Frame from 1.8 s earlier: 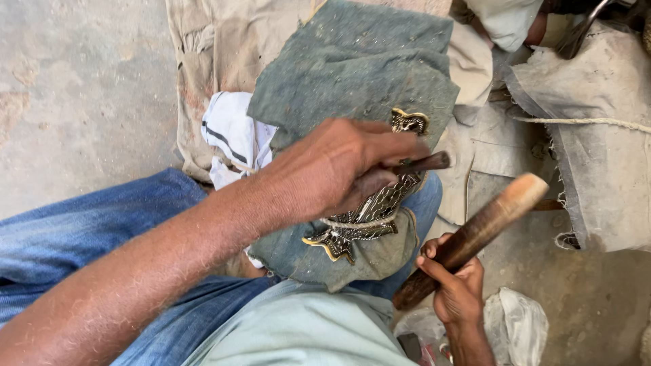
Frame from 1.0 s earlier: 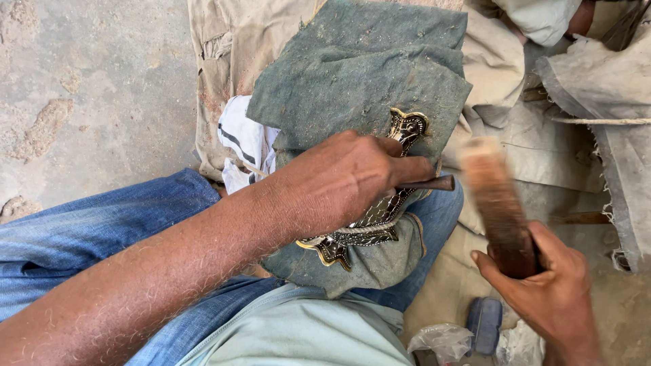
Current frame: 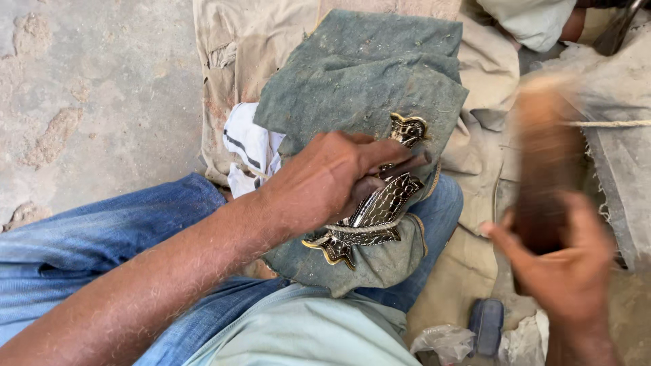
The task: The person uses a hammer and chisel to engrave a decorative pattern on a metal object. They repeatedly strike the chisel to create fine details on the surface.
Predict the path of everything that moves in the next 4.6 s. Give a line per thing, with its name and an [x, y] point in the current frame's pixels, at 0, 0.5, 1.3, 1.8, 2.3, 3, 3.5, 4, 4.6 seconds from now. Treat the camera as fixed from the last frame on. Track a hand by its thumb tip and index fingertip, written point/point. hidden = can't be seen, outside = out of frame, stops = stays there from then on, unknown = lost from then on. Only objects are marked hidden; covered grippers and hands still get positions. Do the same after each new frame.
wooden mallet stick: [544, 178] [468, 103] [540, 93] [527, 213] [481, 250] [518, 230] [401, 60] [376, 72] [593, 164]
small metal chisel: [404, 166] [367, 150] [366, 160] [418, 183] [419, 203] [346, 150] [322, 142] [340, 140] [382, 148]
left hand: [385, 185]/[415, 155] [365, 175]/[367, 134] [371, 182]/[370, 142] [392, 198]/[427, 167] [394, 191]/[437, 191] [353, 176]/[347, 142] [344, 158]/[323, 145] [353, 161]/[338, 134] [377, 170]/[396, 130]
right hand: [494, 225]/[525, 202] [510, 161]/[501, 102] [522, 174]/[518, 122] [477, 259]/[498, 232] [466, 277]/[480, 266] [460, 259]/[477, 234] [489, 84]/[470, 29] [456, 102]/[425, 45] [510, 215]/[558, 156]

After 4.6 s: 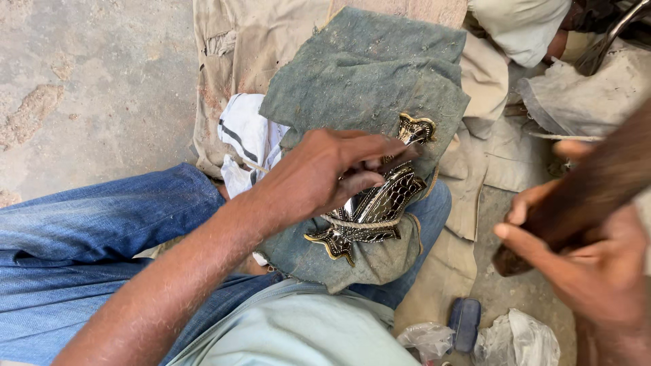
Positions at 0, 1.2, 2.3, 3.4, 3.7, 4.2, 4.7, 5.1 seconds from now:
wooden mallet stick: [590, 188] [499, 87] [535, 220] [552, 98] [541, 64] [565, 60] [497, 62] [583, 65]
small metal chisel: [395, 161] [376, 144] [405, 170] [376, 146] [364, 139] [344, 134] [354, 139] [340, 122]
left hand: [389, 181]/[409, 144] [370, 173]/[374, 131] [387, 188]/[422, 160] [369, 170]/[380, 129] [362, 169]/[363, 126] [356, 162]/[341, 137] [362, 166]/[352, 127] [354, 156]/[339, 116]
right hand: [510, 230]/[558, 178] [499, 155]/[500, 121] [466, 276]/[487, 241] [518, 183]/[532, 127] [511, 139]/[507, 87] [509, 121]/[519, 82] [515, 131]/[494, 78] [523, 139]/[528, 85]

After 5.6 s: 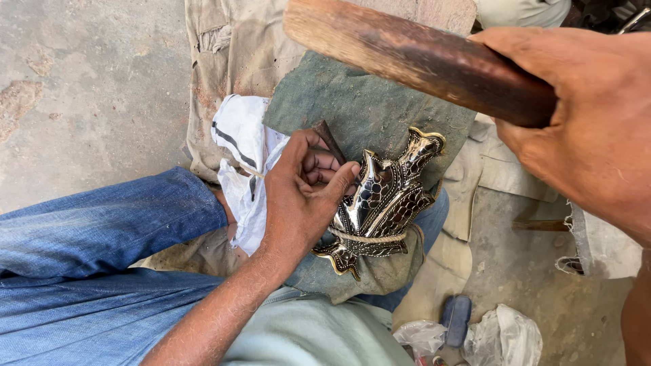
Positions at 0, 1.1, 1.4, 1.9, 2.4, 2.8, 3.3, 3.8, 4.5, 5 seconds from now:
wooden mallet stick: [427, 61] [516, 139] [502, 200] [569, 218] [550, 238] [488, 216] [592, 100] [519, 44] [461, 110] [456, 32]
small metal chisel: [332, 145] [395, 152] [400, 176] [400, 165] [403, 183] [397, 181] [388, 148] [361, 134] [354, 138] [327, 136]
left hand: [353, 168]/[333, 147] [382, 181]/[394, 138] [389, 196]/[416, 161] [392, 191]/[422, 150] [382, 198]/[426, 173] [385, 184]/[423, 166] [374, 176]/[390, 130] [363, 170]/[360, 127] [363, 170]/[353, 132] [349, 152]/[332, 145]
right hand: [494, 104]/[466, 48] [524, 200]/[534, 169] [510, 233]/[527, 210] [507, 266]/[527, 236] [482, 269]/[507, 252] [510, 246]/[514, 239] [529, 188]/[542, 164] [486, 116]/[475, 61] [510, 120]/[501, 78] [507, 82]/[486, 26]

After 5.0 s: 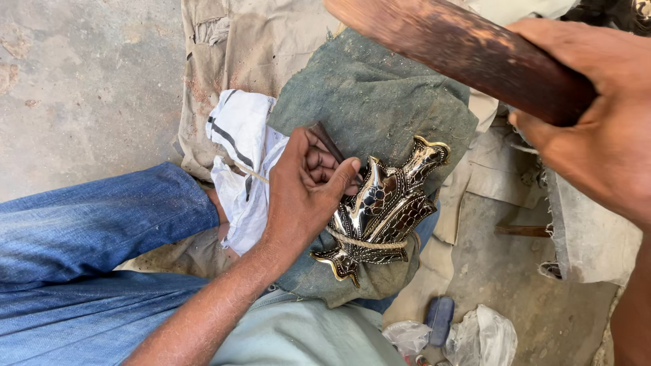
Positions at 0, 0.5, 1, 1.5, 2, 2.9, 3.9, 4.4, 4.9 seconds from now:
wooden mallet stick: [468, 53] [377, 16] [453, 76] [608, 176] [489, 224] [597, 283] [522, 113] [634, 110] [616, 156]
small metal chisel: [330, 145] [322, 139] [357, 131] [396, 155] [402, 190] [400, 156] [383, 136] [377, 133] [383, 145]
left hand: [351, 163]/[333, 155] [346, 152]/[322, 140] [367, 164]/[356, 129] [390, 185]/[400, 138] [393, 202]/[424, 178] [386, 183]/[409, 143] [376, 168]/[382, 125] [375, 167]/[373, 122] [378, 175]/[385, 131]
right hand: [515, 106]/[499, 51] [477, 63]/[449, 18] [504, 74]/[490, 51] [532, 177]/[550, 172] [489, 266]/[523, 241] [523, 290]/[556, 254] [538, 166]/[536, 133] [559, 162]/[556, 138] [533, 155]/[553, 118]

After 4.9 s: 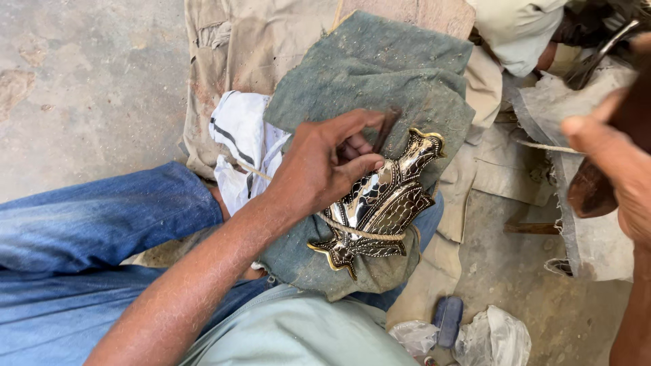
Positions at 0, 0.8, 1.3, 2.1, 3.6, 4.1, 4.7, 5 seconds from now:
wooden mallet stick: [623, 137] [431, 207] [426, 211] [423, 211] [461, 162] [485, 190] [545, 285] [539, 260]
small metal chisel: [384, 133] hidden hidden [365, 333] [411, 175] [406, 185] [419, 233] [421, 196]
left hand: [380, 163]/[385, 118] [370, 356]/[368, 339] outside/[374, 364] [339, 343]/[371, 330] [397, 195]/[419, 157] [391, 203]/[415, 166] [379, 216]/[428, 221] [401, 209]/[437, 188]
right hand: [537, 141]/[556, 103] [408, 224]/[414, 212] [406, 224]/[411, 212] [403, 223]/[409, 210] [495, 201]/[503, 169] [505, 235]/[510, 212] [470, 249]/[487, 245] [458, 253]/[474, 250]

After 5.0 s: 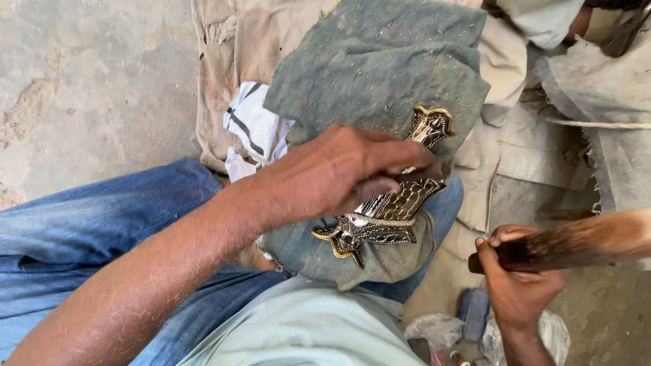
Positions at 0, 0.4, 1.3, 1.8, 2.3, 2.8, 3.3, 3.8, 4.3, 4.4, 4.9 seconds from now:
wooden mallet stick: [575, 244] [586, 214] [431, 79] [365, 46] [444, 119] [495, 137] [566, 223] [595, 283] [513, 119] [582, 96] [568, 89]
small metal chisel: [422, 174] [413, 176] [352, 153] [336, 157] [351, 158] [385, 162] [413, 196] [400, 170] [389, 151] [390, 153] [381, 158]
left hand: [403, 189]/[438, 164] [396, 194]/[434, 163] [367, 175]/[349, 137] [358, 174]/[332, 152] [367, 179]/[348, 145] [381, 187]/[387, 141] [388, 207]/[430, 184] [393, 189]/[418, 168] [376, 176]/[392, 131] [378, 178]/[394, 133] [377, 185]/[382, 141]
right hand: [482, 240]/[499, 237] [503, 225]/[520, 212] [528, 116]/[493, 71] [503, 98]/[462, 37] [548, 148]/[512, 99] [529, 201]/[529, 170] [500, 233]/[518, 225] [501, 235]/[521, 240] [528, 184]/[539, 157] [516, 172]/[528, 143] [510, 155]/[518, 125]

